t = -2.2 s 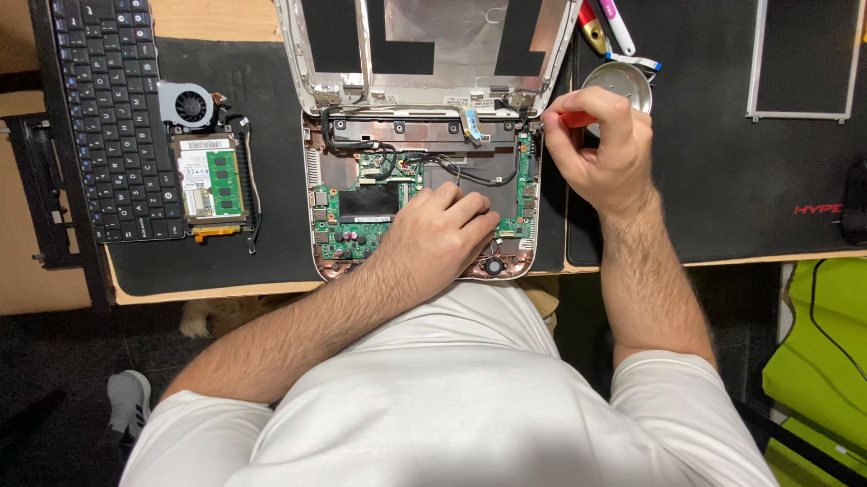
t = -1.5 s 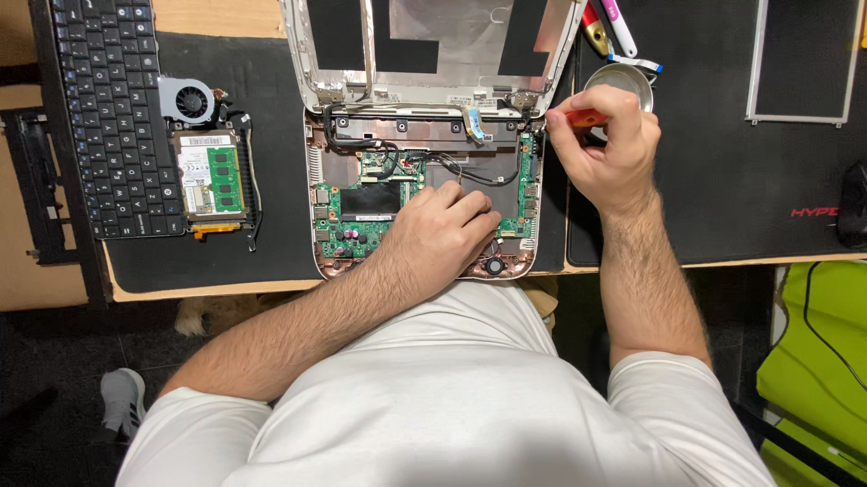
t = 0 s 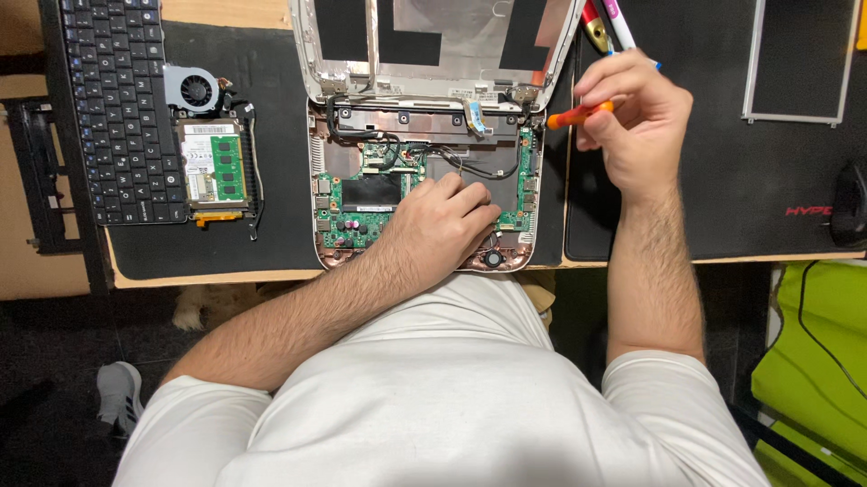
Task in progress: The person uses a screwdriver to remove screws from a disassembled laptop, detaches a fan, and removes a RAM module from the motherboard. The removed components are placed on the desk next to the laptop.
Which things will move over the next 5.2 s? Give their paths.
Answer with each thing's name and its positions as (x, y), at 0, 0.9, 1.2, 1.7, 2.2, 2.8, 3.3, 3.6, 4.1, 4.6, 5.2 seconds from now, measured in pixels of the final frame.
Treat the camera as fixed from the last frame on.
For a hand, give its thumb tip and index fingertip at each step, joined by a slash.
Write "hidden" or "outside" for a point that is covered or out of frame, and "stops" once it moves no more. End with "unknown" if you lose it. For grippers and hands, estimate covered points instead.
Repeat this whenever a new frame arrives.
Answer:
orange and red screwdriver: (573, 116) (568, 109) (574, 112) (572, 106) (575, 103) (572, 109) (572, 100) stops
left hand: (492, 218)/(486, 216) (510, 200)/(532, 167) (509, 200)/(531, 168) (510, 210)/(533, 167) (538, 244)/(530, 171) (515, 280)/(531, 169) stops
right hand: (591, 113)/(589, 99) (602, 93)/(574, 89) (594, 112)/(604, 90) (602, 89)/(578, 87) (611, 83)/(573, 74) (590, 106)/(589, 91) (604, 84)/(567, 71) (601, 87)/(569, 75) (599, 87)/(586, 71) (594, 91)/(588, 74) (591, 98)/(582, 81)

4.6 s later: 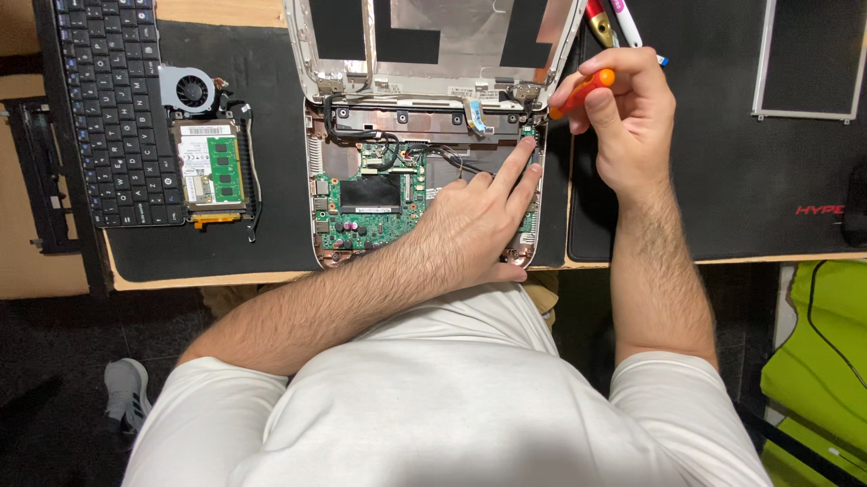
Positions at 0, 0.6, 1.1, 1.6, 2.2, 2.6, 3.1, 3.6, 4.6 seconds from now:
right hand: (595, 91)/(589, 73) (592, 98)/(583, 80) (594, 93)/(583, 77) (589, 114)/(600, 80) (612, 88)/(570, 71) (617, 88)/(577, 74) (560, 96)/(579, 85) stops

